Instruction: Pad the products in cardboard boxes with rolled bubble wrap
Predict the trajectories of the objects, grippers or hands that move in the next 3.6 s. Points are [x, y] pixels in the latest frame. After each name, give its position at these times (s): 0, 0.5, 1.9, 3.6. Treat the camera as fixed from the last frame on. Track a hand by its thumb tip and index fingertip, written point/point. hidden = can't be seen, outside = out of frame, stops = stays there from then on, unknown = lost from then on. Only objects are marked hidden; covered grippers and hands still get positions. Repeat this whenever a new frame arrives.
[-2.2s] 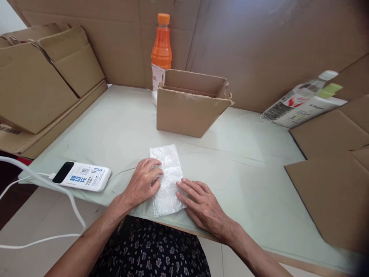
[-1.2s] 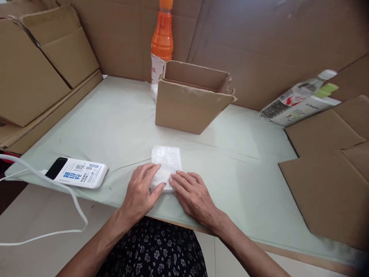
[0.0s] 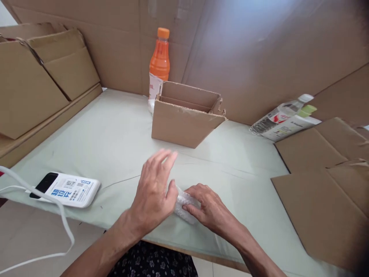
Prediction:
bubble wrap strip: [186, 205] [265, 124] hidden hidden
small cardboard box of red snack packets: [183, 118] [189, 117] [231, 141] [100, 79]
left hand: [169, 175]/[179, 151] [170, 132]/[179, 132] [191, 165]/[188, 141] [114, 108]/[101, 99]
right hand: [185, 204]/[182, 201] [256, 136]/[258, 129] [239, 160]/[238, 158] [113, 109]/[117, 100]

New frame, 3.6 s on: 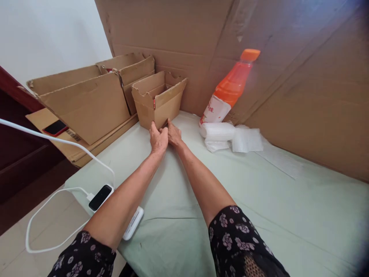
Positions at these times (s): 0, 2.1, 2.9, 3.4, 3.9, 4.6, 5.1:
cardboard box of tissue packs: hidden outside [211, 197] [213, 199] [206, 193] [253, 178] [255, 177]
bubble wrap strip: hidden hidden hidden [259, 158] [367, 269] stops
long bubble wrap strip: [219, 132] [219, 132] [222, 135] [258, 141] [315, 275] outside outside
left hand: [163, 129]/[153, 118] [202, 239]/[199, 209] [177, 211]/[169, 198] [178, 210]/[169, 195] [180, 213]/[168, 198] [205, 180]/[197, 165] [201, 202]/[187, 177]
right hand: [162, 129]/[167, 119] outside [244, 143]/[240, 140] [294, 149]/[285, 147] outside [281, 221]/[282, 189] outside

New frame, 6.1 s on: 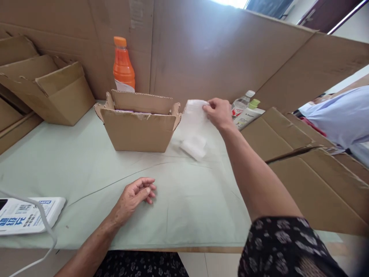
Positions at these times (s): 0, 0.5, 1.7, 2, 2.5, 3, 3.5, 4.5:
cardboard box of tissue packs: [140, 125] [140, 125] [140, 125] [140, 125] [140, 125] [151, 127] [158, 132] [158, 132]
bubble wrap strip: [194, 148] [189, 146] [168, 173] [149, 183] [157, 182] [155, 180] [151, 182] [157, 187]
left hand: [152, 186]/[154, 182] [155, 191]/[158, 185] [143, 181]/[144, 167] [119, 179]/[116, 163] [126, 172]/[130, 166] [123, 143]/[109, 127] [131, 189]/[136, 185] [129, 192]/[132, 175]
right hand: [202, 106]/[203, 106] [194, 154]/[196, 147] [188, 162]/[188, 155] [176, 175]/[175, 164] [189, 174]/[185, 171] [169, 149]/[170, 142] [153, 188]/[146, 179] [179, 191]/[172, 182]

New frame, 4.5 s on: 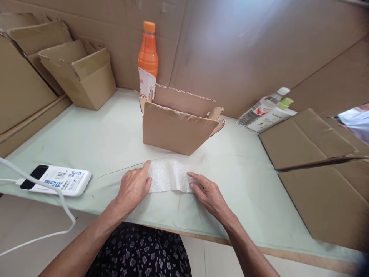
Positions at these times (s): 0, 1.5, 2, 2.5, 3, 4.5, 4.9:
cardboard box of tissue packs: [178, 123] [178, 123] [178, 123] [178, 123] [140, 117] [60, 107] [60, 107]
cardboard box of red snack bags: [327, 200] [327, 200] [327, 200] [327, 200] [327, 200] [327, 200] [304, 192]
bubble wrap strip: [170, 176] hidden [192, 112] [181, 109] [137, 108] hidden hidden

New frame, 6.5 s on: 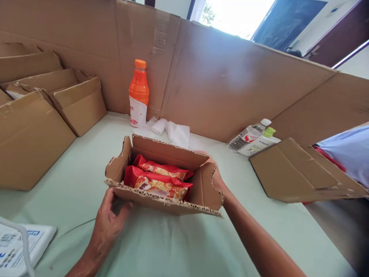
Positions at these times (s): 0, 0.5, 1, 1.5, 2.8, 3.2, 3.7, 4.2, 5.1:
cardboard box of red snack bags: [163, 178] [163, 178] [151, 176] [178, 163] [168, 147] stops
long bubble wrap strip: [179, 135] [197, 133] [220, 199] [220, 199] [169, 250] [179, 248] [141, 249] [139, 263] [150, 220]
left hand: [131, 198]/[124, 189] [130, 197]/[124, 187] [125, 201]/[119, 188] [145, 177]/[140, 167] [157, 245]/[158, 222] [137, 264]/[131, 272] outside/[119, 246] outside [124, 241]/[129, 227]

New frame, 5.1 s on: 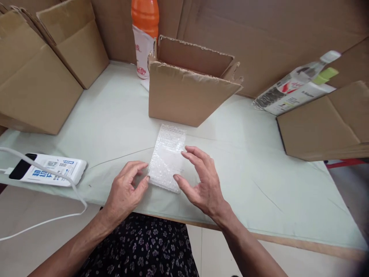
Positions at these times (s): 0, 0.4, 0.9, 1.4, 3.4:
left hand: [146, 174]/[148, 166] [149, 177]/[155, 169] [147, 188]/[152, 173] [149, 172]/[153, 162] [166, 103]/[178, 103]
right hand: [178, 172]/[180, 154] [177, 162]/[175, 151] [166, 186]/[161, 177] [168, 183]/[163, 175] unknown

